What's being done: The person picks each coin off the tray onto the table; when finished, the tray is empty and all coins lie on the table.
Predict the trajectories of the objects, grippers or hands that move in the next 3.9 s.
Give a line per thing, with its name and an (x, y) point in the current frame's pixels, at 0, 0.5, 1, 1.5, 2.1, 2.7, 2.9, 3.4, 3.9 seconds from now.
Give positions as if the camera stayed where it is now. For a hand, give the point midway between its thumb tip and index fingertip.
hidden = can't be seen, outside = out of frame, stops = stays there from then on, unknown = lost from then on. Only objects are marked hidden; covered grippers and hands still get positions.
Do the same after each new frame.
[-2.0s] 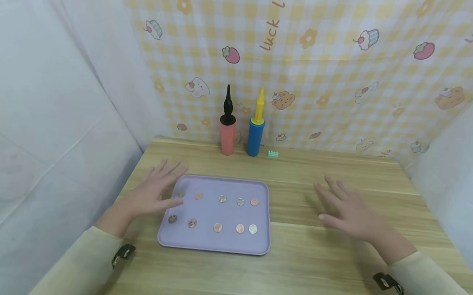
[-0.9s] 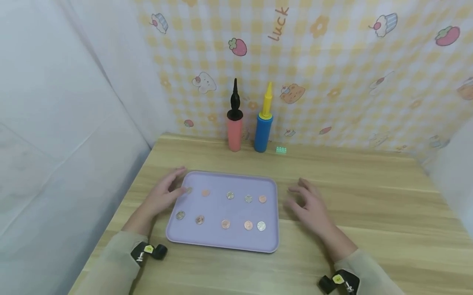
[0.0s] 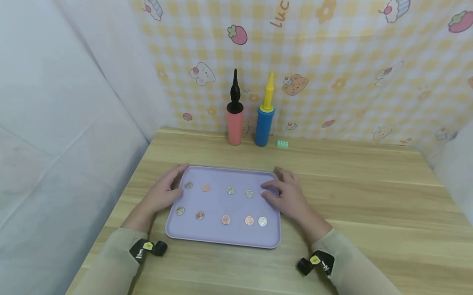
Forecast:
copper coin: (266, 193) (267, 192) hidden hidden (268, 191) (288, 184) (290, 184) (289, 187) (288, 188)
right hand: (260, 192) (263, 193) (265, 196) (262, 194) (264, 192) (284, 186) stops

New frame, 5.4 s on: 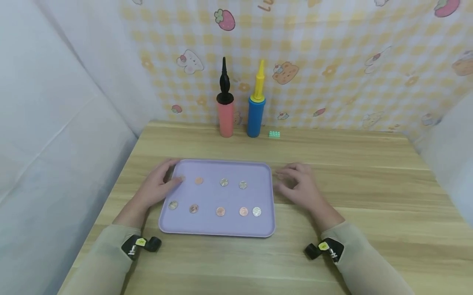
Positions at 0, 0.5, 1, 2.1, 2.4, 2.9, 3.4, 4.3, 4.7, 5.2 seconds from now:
silver coin: (256, 211) (256, 211) (256, 211) (258, 208) (259, 208) (256, 211) (257, 204) (261, 200) (275, 206) (284, 207)
right hand: (274, 181) (250, 207) (246, 215) (253, 210) (253, 212) (253, 215) (253, 208) (256, 203) (268, 211) (278, 209)

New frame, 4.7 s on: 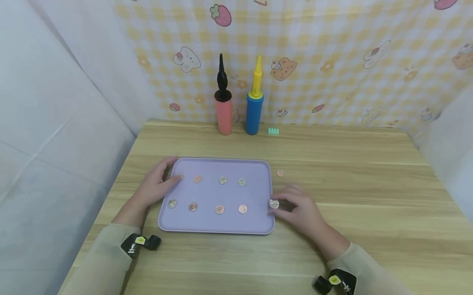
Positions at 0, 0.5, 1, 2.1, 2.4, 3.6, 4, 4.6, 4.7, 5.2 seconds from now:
silver coin: (274, 203) (284, 204) (283, 205) (282, 205) (283, 206) hidden hidden (284, 205) stops
right hand: (268, 208) (278, 206) (279, 208) (278, 209) (278, 208) (259, 208) (245, 209) (239, 212) stops

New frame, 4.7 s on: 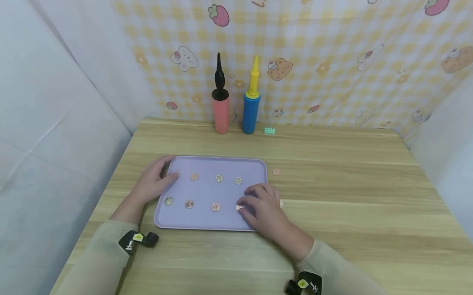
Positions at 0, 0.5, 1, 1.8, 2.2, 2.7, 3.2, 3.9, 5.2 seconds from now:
copper coin: (239, 207) hidden hidden (243, 201) (255, 192) (286, 173) (294, 172) hidden hidden
right hand: (236, 210) (238, 212) (233, 216) (239, 203) (250, 193) (281, 175) (290, 172) (298, 170) (282, 170)

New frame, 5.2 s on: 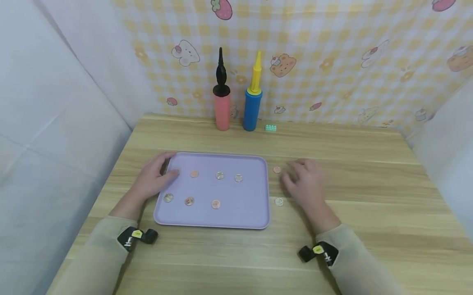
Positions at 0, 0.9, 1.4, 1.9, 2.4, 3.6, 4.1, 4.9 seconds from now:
right hand: (284, 168) (247, 175) (235, 176) (237, 180) (237, 181) (232, 185) (232, 186) (234, 177)

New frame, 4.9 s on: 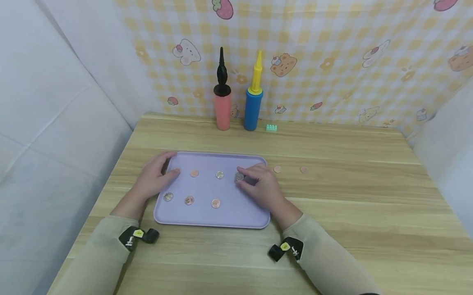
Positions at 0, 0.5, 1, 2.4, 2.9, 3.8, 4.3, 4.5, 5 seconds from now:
silver coin: (239, 176) (247, 179) (265, 184) (308, 200) stops
right hand: (234, 177) (241, 182) (259, 187) (305, 205) (305, 204) (304, 200) (278, 195) (265, 197) (242, 196)

